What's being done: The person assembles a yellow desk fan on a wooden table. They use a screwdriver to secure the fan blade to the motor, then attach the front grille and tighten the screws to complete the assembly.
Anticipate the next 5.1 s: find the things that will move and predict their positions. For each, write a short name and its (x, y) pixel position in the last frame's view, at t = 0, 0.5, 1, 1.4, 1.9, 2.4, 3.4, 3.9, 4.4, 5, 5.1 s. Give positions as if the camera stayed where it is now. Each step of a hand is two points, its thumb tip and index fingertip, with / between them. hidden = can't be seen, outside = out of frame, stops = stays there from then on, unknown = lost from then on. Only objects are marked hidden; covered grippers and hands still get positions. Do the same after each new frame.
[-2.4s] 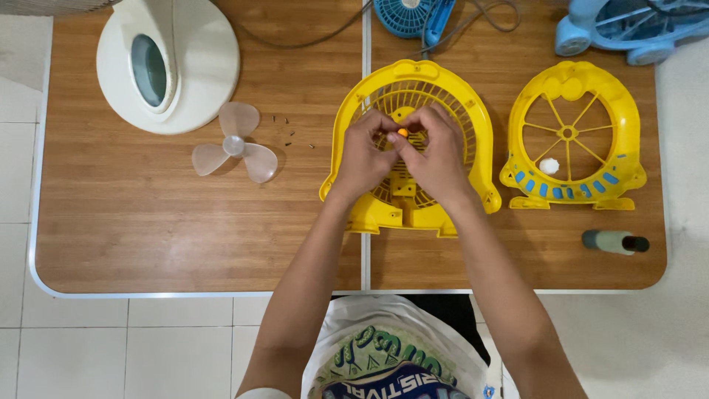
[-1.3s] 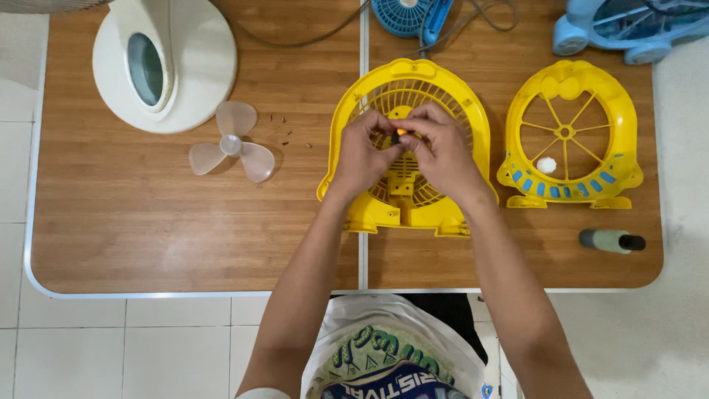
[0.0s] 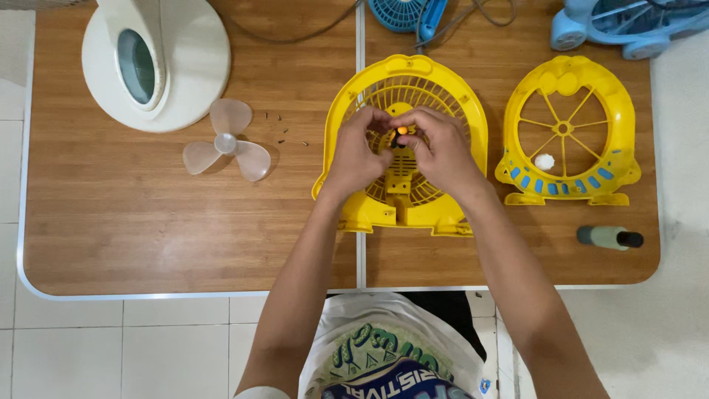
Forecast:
left hand: (388, 147)/(389, 121) (390, 141)/(394, 119) (405, 143)/(391, 131) (407, 145)/(397, 129) (396, 137)/(391, 128) (401, 147)/(391, 134) (400, 145)/(397, 129) (403, 144)/(390, 124) (393, 141)/(389, 119) (391, 137)/(389, 122) (390, 136)/(387, 120)
right hand: (407, 138)/(396, 123) (387, 132)/(405, 129) (405, 140)/(394, 126) (404, 136)/(405, 127) (391, 136)/(395, 125) (410, 139)/(391, 126) (404, 138)/(404, 125) (401, 138)/(394, 123) (388, 133)/(384, 120) (389, 129)/(394, 117) (386, 128)/(391, 113)

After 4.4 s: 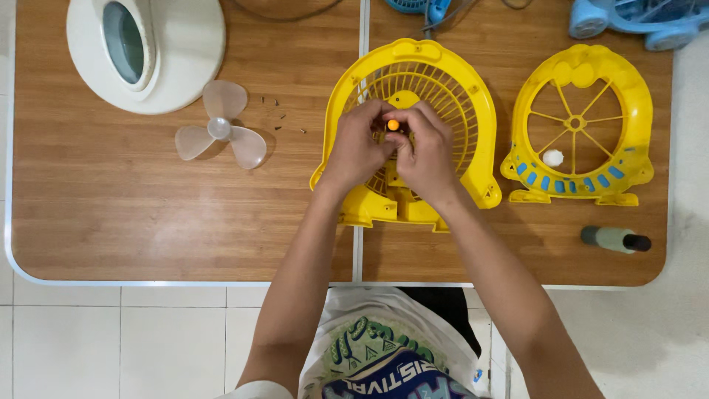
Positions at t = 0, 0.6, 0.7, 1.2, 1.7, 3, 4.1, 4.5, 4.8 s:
black and orange screwdriver: (392, 126) (399, 122) (399, 121) (371, 116) (372, 109) (379, 107) (374, 102) (341, 89) (258, 94)
yellow rear fan housing with motor: (408, 137) (406, 133) (408, 133) (409, 139) (416, 131) (418, 115) (422, 119) stops
left hand: (397, 139)/(394, 115) (395, 135)/(394, 119) (394, 133)/(392, 116) (390, 128)/(375, 107) (390, 120)/(376, 98) (390, 121)/(380, 98) (392, 114)/(380, 96) (360, 96)/(349, 86) (276, 102)/(270, 95)
right hand: (392, 131)/(389, 117) (394, 126)/(399, 114) (391, 125)/(396, 110) (416, 173)/(421, 115) (411, 169)/(419, 107) (431, 113)/(421, 110) (433, 123)/(421, 111) (390, 117)/(377, 97) (303, 120)/(299, 104)

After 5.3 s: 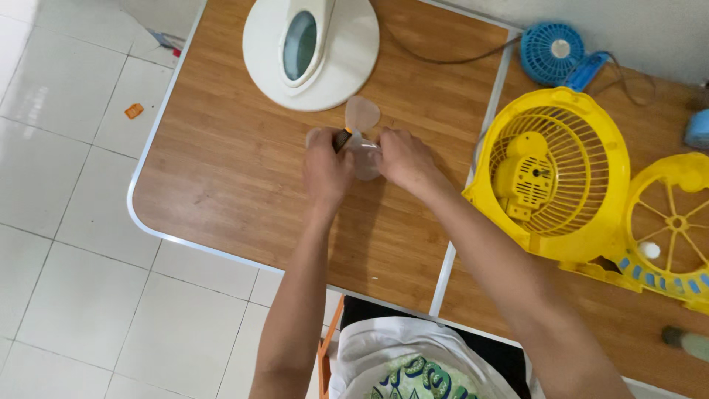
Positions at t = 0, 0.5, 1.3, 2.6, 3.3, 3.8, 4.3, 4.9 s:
black and orange screwdriver: (341, 140) (349, 150) (541, 164) (529, 160) stops
translucent three-blade propeller: (354, 142) (360, 142) (554, 154) (536, 163) (531, 173) (533, 173) (532, 173) (527, 179)
left hand: (346, 150)/(340, 135) (356, 163)/(345, 140) (550, 180)/(533, 150) (538, 178)/(530, 156) (538, 174)/(525, 161) (534, 176)/(526, 159) (537, 175)/(526, 161) (539, 180)/(526, 156)
right hand: (373, 156)/(382, 146) (381, 152)/(378, 147) (568, 168)/(571, 145) (542, 168)/(542, 161) (536, 174)/(538, 167) (541, 176)/(542, 171) (539, 176)/(542, 171) (529, 184)/(534, 178)

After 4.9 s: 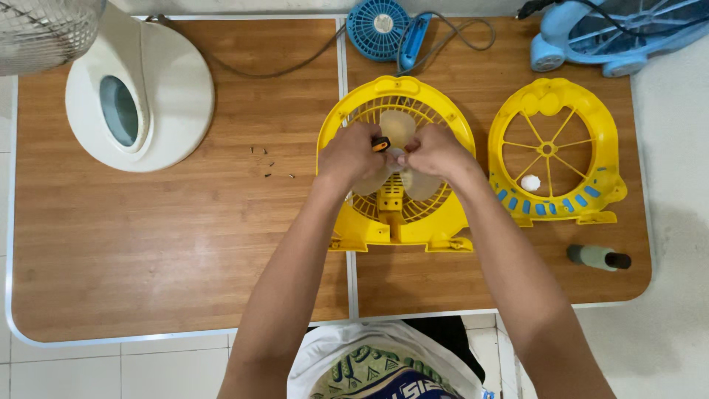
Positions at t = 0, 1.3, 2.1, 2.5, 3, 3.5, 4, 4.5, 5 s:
black and orange screwdriver: (379, 144) (378, 140) (365, 145) (369, 152) (368, 151) (370, 153) (370, 154) (377, 167) (383, 173)
left hand: (394, 162)/(379, 141) (398, 162)/(369, 141) (373, 150)/(363, 138) (375, 160)/(365, 148) (366, 160)/(365, 145) (371, 163)/(366, 148) (373, 162)/(369, 145) (375, 178)/(369, 163) (383, 176)/(378, 166)
right hand: (402, 162)/(408, 153) (407, 156)/(410, 144) (415, 179)/(420, 166) (417, 178)/(428, 152) (417, 178)/(421, 133) (415, 180)/(421, 138) (414, 180)/(420, 138) (417, 165)/(421, 160) (421, 165)/(423, 164)

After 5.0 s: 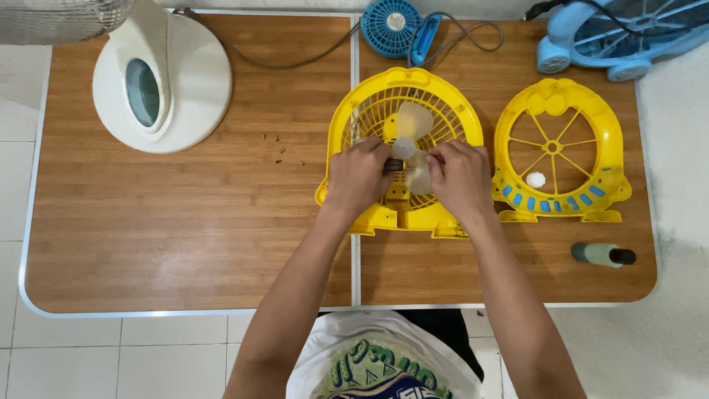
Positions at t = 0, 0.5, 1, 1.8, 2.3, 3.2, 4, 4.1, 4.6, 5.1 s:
black and orange screwdriver: (392, 165) (391, 166) (389, 169) (387, 167) (387, 166) (371, 151) (384, 155) (384, 156) (375, 150) (374, 150)
left hand: (392, 168)/(388, 157) (387, 170)/(388, 156) (387, 172)/(387, 161) (390, 168)/(388, 159) (387, 169)/(387, 158) (384, 152)/(378, 147) (385, 161)/(380, 154) (385, 164)/(380, 153) (381, 154)/(375, 145) (378, 154)/(374, 146)
right hand: (430, 158)/(432, 157) (428, 159)/(431, 159) (429, 160)/(431, 160) (428, 158)/(430, 156) (427, 159)/(429, 160) (458, 159)/(444, 160) (448, 160)/(435, 138) (449, 159)/(436, 131) (459, 154)/(455, 153) (465, 153)/(456, 144)

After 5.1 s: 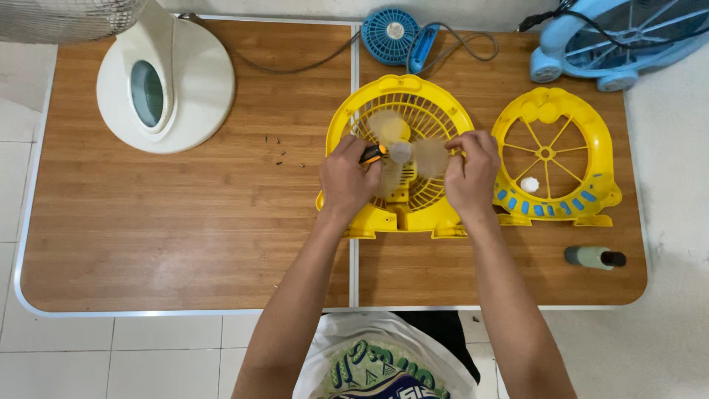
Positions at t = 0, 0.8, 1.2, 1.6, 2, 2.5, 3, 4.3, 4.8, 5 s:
black and orange screwdriver: (372, 153) (377, 154) (377, 152) (370, 150) (370, 148) (383, 142) (463, 162) (455, 152) (422, 129) (399, 131)
yellow and blue front grille: (545, 154) (545, 154) (545, 154) (545, 154) (545, 154) (545, 154) (549, 148) (584, 85) (452, 83) (430, 92)
left hand: (376, 157)/(372, 149) (379, 160)/(374, 151) (379, 159)/(376, 148) (374, 153)/(371, 142) (374, 153)/(370, 142) (398, 148)/(390, 128) (471, 170)/(469, 154) (463, 159)/(467, 137) (452, 140)/(436, 98) (439, 136)/(412, 93)
right hand: (460, 157)/(451, 149) (443, 158)/(430, 145) (449, 156)/(435, 144) (461, 162)/(443, 164) (455, 157)/(444, 149) (487, 162)/(478, 149) (485, 195)/(508, 160) (525, 164)/(548, 117) (549, 122)/(554, 79) (542, 134)/(537, 92)

